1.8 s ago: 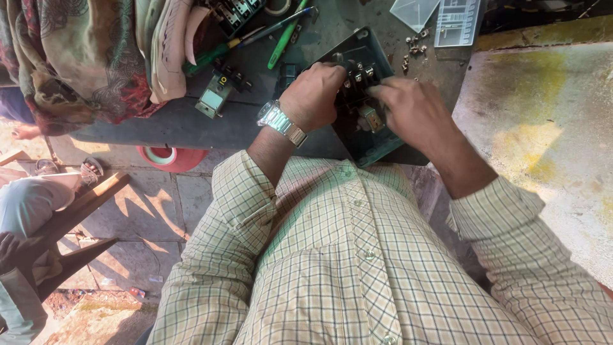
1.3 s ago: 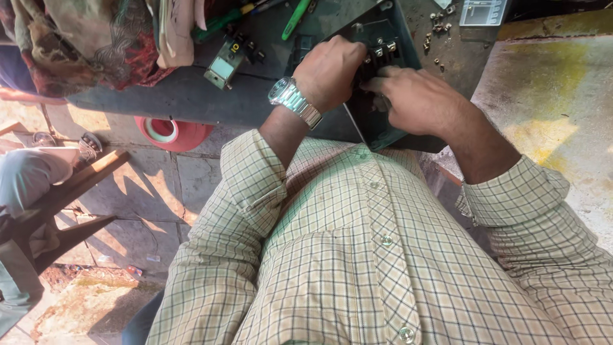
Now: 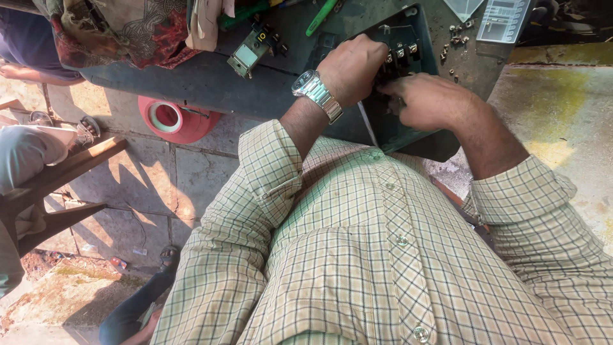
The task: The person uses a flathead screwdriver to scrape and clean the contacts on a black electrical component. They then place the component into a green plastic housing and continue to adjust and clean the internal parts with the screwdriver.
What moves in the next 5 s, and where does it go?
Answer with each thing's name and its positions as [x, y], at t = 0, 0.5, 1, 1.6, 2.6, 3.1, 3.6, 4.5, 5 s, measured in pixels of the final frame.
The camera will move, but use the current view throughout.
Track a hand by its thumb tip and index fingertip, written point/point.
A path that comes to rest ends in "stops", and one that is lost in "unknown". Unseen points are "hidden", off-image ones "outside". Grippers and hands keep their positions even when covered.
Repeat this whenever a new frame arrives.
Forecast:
black electrical component with metal contacts: [397, 63] [396, 73] [387, 71] [382, 77] [385, 85] [384, 88] [379, 91] [384, 90] [391, 90]
left hand: [367, 74]/[375, 61] [368, 82]/[374, 72] [371, 100]/[369, 79] [374, 99]/[364, 87] [365, 103]/[365, 90] [363, 108]/[366, 92] [358, 109]/[360, 95] [365, 112]/[365, 93] [377, 112]/[374, 97]
right hand: [410, 113]/[383, 87] [438, 96]/[417, 71] [411, 89]/[401, 45] [399, 90]/[383, 50] [406, 80]/[393, 63] [447, 68]/[453, 47] [439, 88]/[443, 81] [433, 85]/[440, 80] [443, 2]/outside

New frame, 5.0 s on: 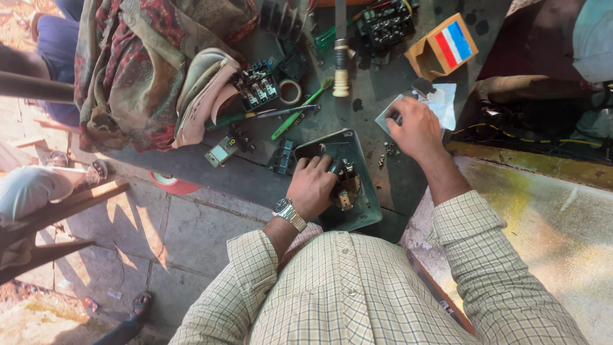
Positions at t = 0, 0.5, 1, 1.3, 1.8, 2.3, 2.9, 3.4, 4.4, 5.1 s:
black electrical component with metal contacts: [344, 180] [348, 180] [351, 178] [348, 178] [341, 169] [340, 166] [330, 168] [333, 166] [348, 175] [349, 192]
left hand: [332, 197]/[329, 184] [332, 193]/[334, 183] [334, 188]/[337, 181] [335, 183]/[336, 180] [329, 185]/[332, 173] [328, 179]/[324, 167] [322, 179]/[318, 167] [324, 178]/[321, 164] [330, 192]/[329, 182] [335, 203]/[339, 181]
right hand: [387, 119]/[389, 114] [372, 111]/[371, 106] [382, 139]/[380, 132] [373, 161]/[374, 151] [347, 158]/[348, 153] [347, 151]/[348, 146] [338, 148]/[339, 142] [339, 148]/[340, 139] [350, 155]/[347, 148] [340, 170]/[341, 164]

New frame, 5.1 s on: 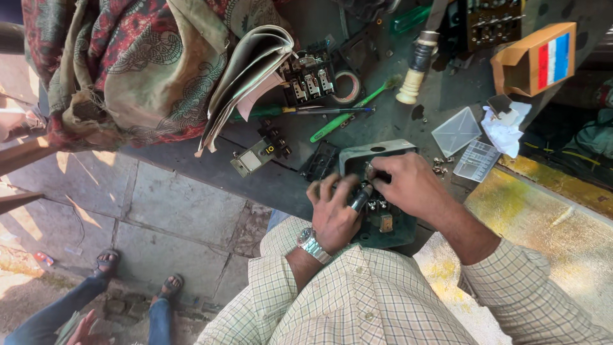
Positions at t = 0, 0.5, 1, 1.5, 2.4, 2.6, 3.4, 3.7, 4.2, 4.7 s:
right hand: [374, 182]/[375, 174] [374, 189]/[372, 179] [393, 190]/[372, 173] [386, 187]/[373, 171] [373, 176]/[370, 171] [375, 176]/[373, 168] [378, 191]/[366, 179] [372, 189]/[363, 179] [372, 197]/[364, 183] [396, 196]/[376, 179]

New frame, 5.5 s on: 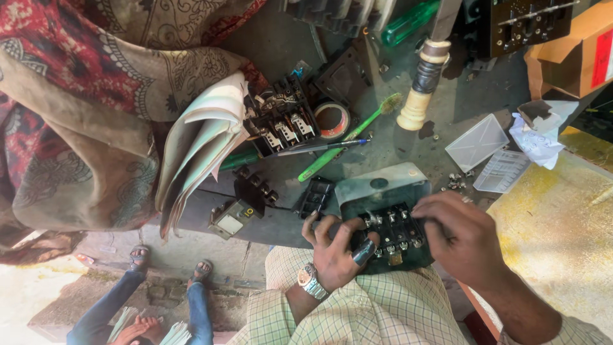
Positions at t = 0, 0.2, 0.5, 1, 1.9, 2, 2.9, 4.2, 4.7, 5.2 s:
black electrical component with metal contacts: [392, 235] [389, 232] [387, 230] [384, 218] [364, 222] [366, 220] [362, 205] [380, 230] [387, 215] [404, 195]
left hand: [370, 238]/[373, 238] [362, 233]/[371, 231] [351, 228]/[363, 216] [361, 218]/[355, 199] [359, 219]/[358, 208] [360, 216]/[357, 204] [354, 195]/[343, 185] [360, 210]/[351, 191] [363, 202]/[359, 187] [377, 181]/[378, 173]
right hand: [429, 218]/[419, 213] [445, 192]/[452, 184] [433, 200]/[437, 185] [429, 198]/[431, 185] [368, 169]/[366, 166] [366, 163]/[363, 160] [356, 169]/[362, 157] outside outside [475, 219]/[473, 208]

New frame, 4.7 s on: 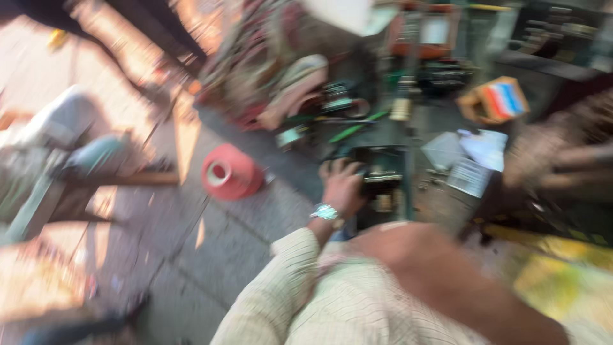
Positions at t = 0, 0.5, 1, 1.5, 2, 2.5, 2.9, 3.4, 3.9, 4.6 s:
black electrical component with metal contacts: [380, 182] [395, 177] [397, 180] [388, 186] [378, 185] [372, 182] stops
left hand: [366, 196]/[365, 179] [380, 187]/[381, 177] [383, 198]/[384, 185] [373, 209]/[376, 197] [360, 210]/[365, 188] [332, 183]/[340, 170] [326, 191]/[327, 171] [374, 259]/[365, 255] [337, 272]/[347, 251] [254, 320]/[243, 320]
right hand: [386, 267]/[369, 254] [452, 209]/[450, 201] [434, 191]/[431, 183] [424, 189]/[425, 181] [414, 152]/[416, 147] [414, 143]/[416, 139] [421, 213]/[424, 196] outside/[506, 336] [506, 326]/[498, 306] [369, 277]/[375, 274]

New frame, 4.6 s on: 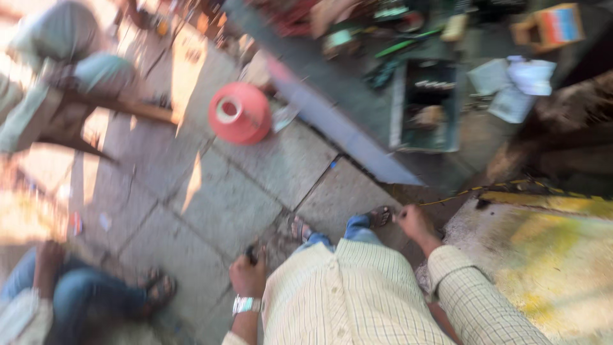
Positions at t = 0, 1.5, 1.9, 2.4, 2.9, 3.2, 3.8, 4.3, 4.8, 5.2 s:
metal file with cream handle: [458, 14] [458, 14] [458, 14] [458, 14] [458, 14] [458, 14] [458, 14] [456, 3] [467, 2] [459, 10]
left hand: [266, 244]/[255, 243] [180, 141]/[176, 120] [184, 124]/[184, 113] [197, 126]/[198, 119] [249, 66]/[254, 44] [307, 9]/outside outside outside outside outside
right hand: [386, 211]/[390, 210] [291, 146]/[296, 140] [280, 213]/[285, 212] [297, 193]/[292, 191] [315, 142]/[311, 135] [357, 122]/[352, 111] [445, 45]/[452, 36] [436, 21]/[455, 16] [450, 19]/[468, 17] [446, 27]/[474, 14]

